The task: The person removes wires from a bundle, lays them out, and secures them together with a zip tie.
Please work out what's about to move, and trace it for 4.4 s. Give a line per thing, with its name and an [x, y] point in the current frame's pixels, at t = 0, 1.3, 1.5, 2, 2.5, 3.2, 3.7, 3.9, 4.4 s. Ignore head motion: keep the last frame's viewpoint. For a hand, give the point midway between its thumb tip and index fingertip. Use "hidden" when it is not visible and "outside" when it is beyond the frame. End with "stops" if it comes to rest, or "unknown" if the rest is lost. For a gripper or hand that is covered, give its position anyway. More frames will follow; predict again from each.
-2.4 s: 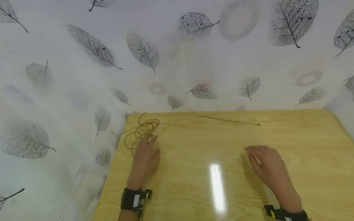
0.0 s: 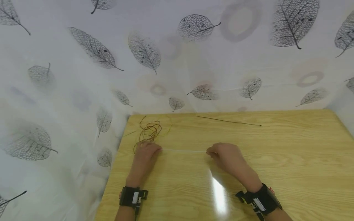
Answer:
white wire: [183, 150] [206, 148] [208, 148] [223, 165] [226, 174] [219, 177] [215, 183] stops
left hand: [161, 150] [148, 147] [148, 147] [157, 164] [161, 171] [164, 174] [165, 172] [164, 172] [164, 169]
right hand: [208, 154] [266, 153] [272, 155] [289, 167] [289, 179] [280, 177] [276, 170] [266, 164] [228, 150]

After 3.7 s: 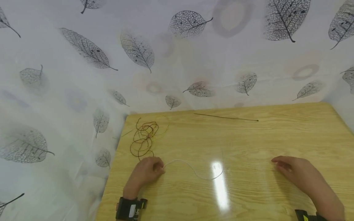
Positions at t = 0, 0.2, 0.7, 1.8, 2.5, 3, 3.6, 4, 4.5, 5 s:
white wire: [213, 179] [212, 179] [211, 179] [215, 165] [219, 185] [216, 192] stops
left hand: [163, 171] [162, 170] [162, 168] [157, 170] [162, 168] [166, 170] [160, 164] [146, 140] [147, 139] [142, 136]
right hand: [273, 165] [263, 160] [225, 146] [272, 164] [272, 169] [266, 170] [269, 165] [265, 159] [244, 152] [213, 152]

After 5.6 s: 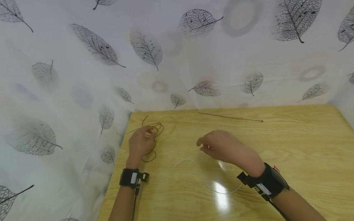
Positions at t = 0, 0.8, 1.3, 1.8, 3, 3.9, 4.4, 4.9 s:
black wire: hidden hidden hidden [159, 127] [166, 125] [180, 122] [190, 122] [196, 122]
red wire: [155, 130] [156, 128] [152, 126] [151, 126] [145, 125] [146, 128] stops
left hand: [154, 132] [157, 132] [159, 130] [162, 133] [149, 130] [144, 130] [143, 131] [141, 130]
right hand: [200, 149] [169, 133] [159, 132] [164, 130] [203, 116] [233, 115] [245, 116] [256, 117]

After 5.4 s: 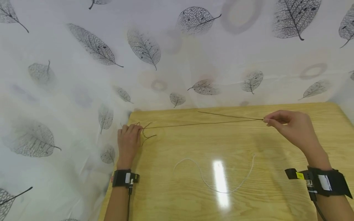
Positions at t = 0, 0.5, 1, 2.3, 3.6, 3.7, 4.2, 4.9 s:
black wire: [202, 123] [205, 125] [217, 148] [222, 145] [221, 146] [217, 144] stops
left hand: [140, 128] [139, 130] [151, 151] [164, 160] [170, 163] [170, 163] [161, 150] [152, 138]
right hand: [267, 121] [271, 124] [286, 147] [267, 160] [255, 156] [256, 155] [257, 152] [233, 140]

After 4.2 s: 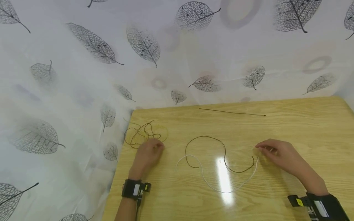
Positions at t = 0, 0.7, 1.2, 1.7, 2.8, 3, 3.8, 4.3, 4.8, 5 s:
brown wire: [139, 134] [144, 130] [157, 129] [161, 129] [166, 122] [165, 119] [168, 121] [202, 141] [217, 163] [218, 165]
red wire: [144, 132] [144, 132] [148, 122] [147, 122] [152, 127] [149, 129] [148, 133] stops
left hand: [163, 148] [154, 136] [156, 131] [156, 133] [139, 136] [135, 136] [128, 137] [153, 149] [169, 159] [171, 160]
right hand: [259, 149] [234, 137] [177, 127] [167, 129] [187, 113] [186, 109] [205, 106] [253, 136] [267, 161] [263, 161]

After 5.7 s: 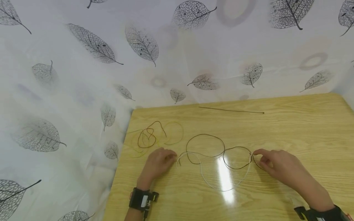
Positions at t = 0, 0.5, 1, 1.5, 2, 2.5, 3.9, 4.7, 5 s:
brown wire: [221, 153] [227, 143] stops
yellow wire: [169, 123] [169, 123] [169, 123] [167, 122] [164, 128] [166, 127] [192, 121] [220, 130] [230, 145]
left hand: [176, 158] [172, 155] [167, 143] [168, 141] [168, 132] [166, 130] [136, 134] [144, 141] [155, 148]
right hand: [256, 159] [255, 153] [242, 141] [194, 134] [169, 133] [172, 128] [247, 106] [302, 121] [306, 142]

